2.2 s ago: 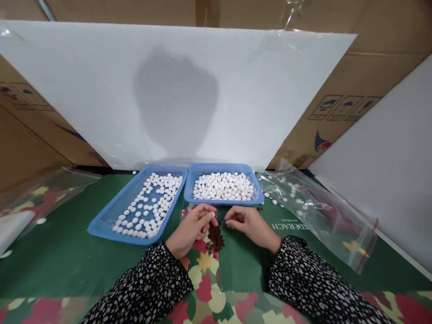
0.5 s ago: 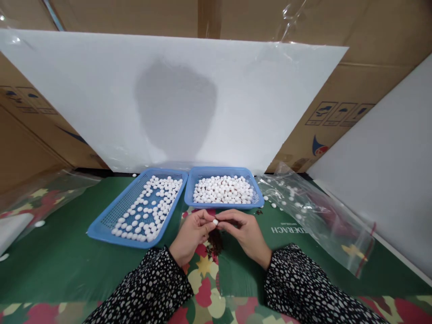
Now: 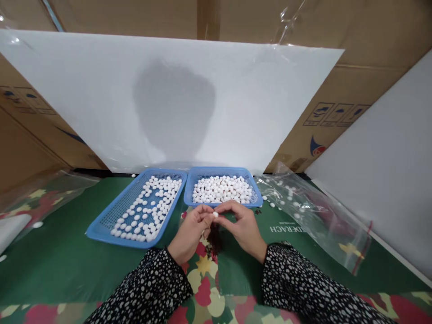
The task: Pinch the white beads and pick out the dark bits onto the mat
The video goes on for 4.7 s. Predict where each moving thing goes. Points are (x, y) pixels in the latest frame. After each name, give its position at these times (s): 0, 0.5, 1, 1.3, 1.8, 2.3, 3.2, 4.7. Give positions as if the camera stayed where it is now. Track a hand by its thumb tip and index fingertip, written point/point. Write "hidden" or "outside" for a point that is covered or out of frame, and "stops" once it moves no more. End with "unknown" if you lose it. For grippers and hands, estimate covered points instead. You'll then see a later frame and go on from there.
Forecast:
left hand: (217, 213)/(212, 215) (215, 213)/(213, 220) (217, 219)/(215, 214) (216, 215)/(213, 216) (216, 213)/(213, 219) (216, 215)/(214, 214) (219, 219)/(218, 219) (209, 210)/(210, 209)
right hand: (218, 214)/(218, 210) (225, 230)/(222, 235) (224, 233)/(222, 235) (226, 227)/(223, 233) (227, 225)/(226, 231) (223, 217)/(223, 216) (219, 222)/(221, 222) (219, 229)/(213, 228)

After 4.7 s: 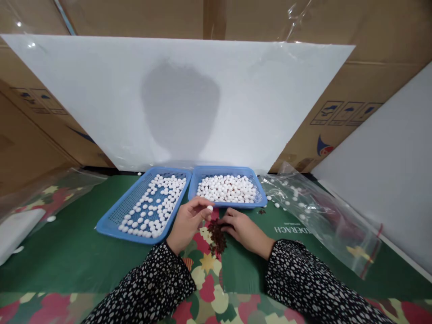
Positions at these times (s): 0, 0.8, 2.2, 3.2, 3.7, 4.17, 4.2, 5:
white bead: (210, 208) (211, 207) (218, 218) hidden hidden hidden hidden hidden
handful of white beads: hidden hidden hidden hidden (166, 197) (147, 200) (146, 200) (208, 223)
left hand: (213, 208)/(214, 207) (214, 209)/(213, 206) (217, 217)/(220, 216) (160, 230)/(171, 207) (169, 204)/(171, 207) (158, 192)/(153, 193) (156, 191)/(152, 191) (220, 207)/(220, 212)
right hand: (222, 227)/(217, 226) (223, 218)/(223, 219) (221, 218)/(223, 219) (228, 226)/(222, 227) (223, 228)/(219, 227) (228, 222)/(226, 227) (227, 222)/(227, 227) (226, 218)/(230, 220)

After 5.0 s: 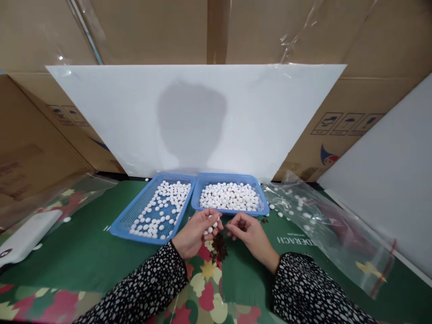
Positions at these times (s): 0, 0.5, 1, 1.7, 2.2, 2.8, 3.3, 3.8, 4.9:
small bunch of white beads: hidden hidden hidden hidden (234, 228) (241, 231) (242, 229) (243, 227) (240, 233)
right hand: (228, 225)/(232, 227) (228, 222)/(228, 222) (227, 223)/(227, 225) (225, 225)/(222, 219) (229, 230)/(228, 229) (228, 230)/(229, 233) (225, 226)/(224, 225) (224, 225)/(225, 227) (229, 238)/(230, 240)

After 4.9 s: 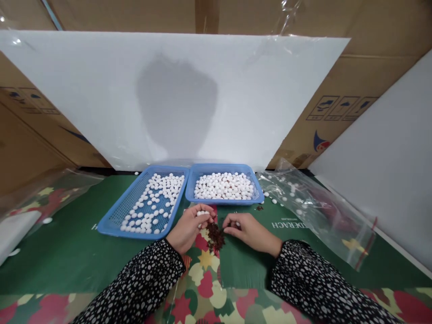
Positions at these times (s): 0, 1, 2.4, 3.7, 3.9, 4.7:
handful of white beads: (202, 214) (204, 217) (200, 224) (204, 219) (203, 218) (202, 212)
small bunch of white beads: (236, 223) (239, 216) (236, 225) (233, 225) (231, 225) (276, 213)
left hand: (215, 211)/(213, 212) (220, 216)/(217, 217) (212, 206)/(212, 215) (220, 219)/(212, 221) (221, 218)/(211, 220) (219, 212)/(216, 211)
right hand: (225, 229)/(226, 231) (221, 218)/(224, 218) (224, 226)/(221, 226) (219, 222)/(216, 219) (217, 222)/(216, 221) (255, 213)/(256, 220)

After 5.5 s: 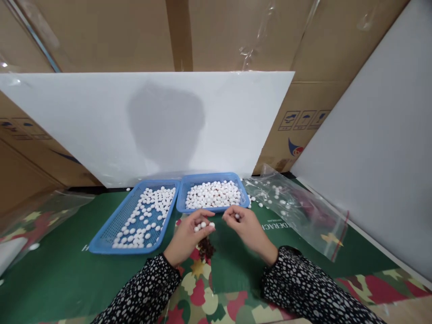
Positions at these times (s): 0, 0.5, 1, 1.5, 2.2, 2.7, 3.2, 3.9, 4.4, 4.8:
handful of white beads: (200, 226) (201, 210) (195, 211) hidden hidden hidden hidden hidden hidden hidden
small bunch of white beads: (237, 216) (234, 196) hidden hidden hidden hidden hidden hidden hidden hidden
left hand: (214, 225)/(214, 217) (204, 206)/(204, 207) (207, 209)/(200, 191) (194, 206)/(197, 218) (206, 222)/(207, 222) (210, 225)/(208, 225) (209, 224)/(208, 225) (211, 224)/(208, 225) (208, 221)/(205, 224) (207, 220)/(205, 219)
right hand: (224, 216)/(226, 224) (230, 198)/(227, 200) (206, 205)/(200, 205) (211, 191)/(207, 189) (213, 237)/(213, 240) (212, 230)/(213, 229) (214, 226)/(214, 228) (213, 228)/(213, 229) (213, 224)/(211, 227) (214, 245)/(211, 248)

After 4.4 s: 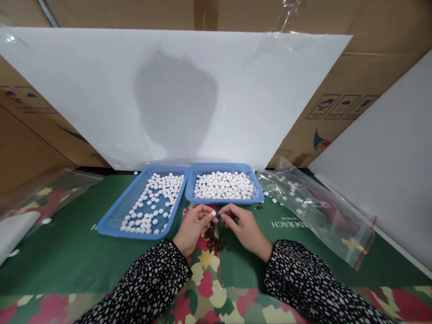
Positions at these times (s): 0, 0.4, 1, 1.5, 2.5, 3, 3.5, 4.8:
white bead: hidden hidden hidden hidden (213, 245) (213, 244) (214, 213) (218, 219)
left hand: (218, 212)/(213, 214) (216, 210)/(214, 209) (219, 214)/(215, 216) (221, 217)/(216, 219) (211, 208)/(208, 213) (218, 250)/(221, 251) (217, 216)/(218, 212) (218, 218)/(218, 218)
right hand: (222, 215)/(219, 217) (221, 235)/(218, 238) (220, 218)/(220, 221) (218, 220)/(215, 214) (228, 243)/(221, 250) (226, 241)/(228, 244) (224, 218)/(225, 216) (222, 220)/(223, 222)

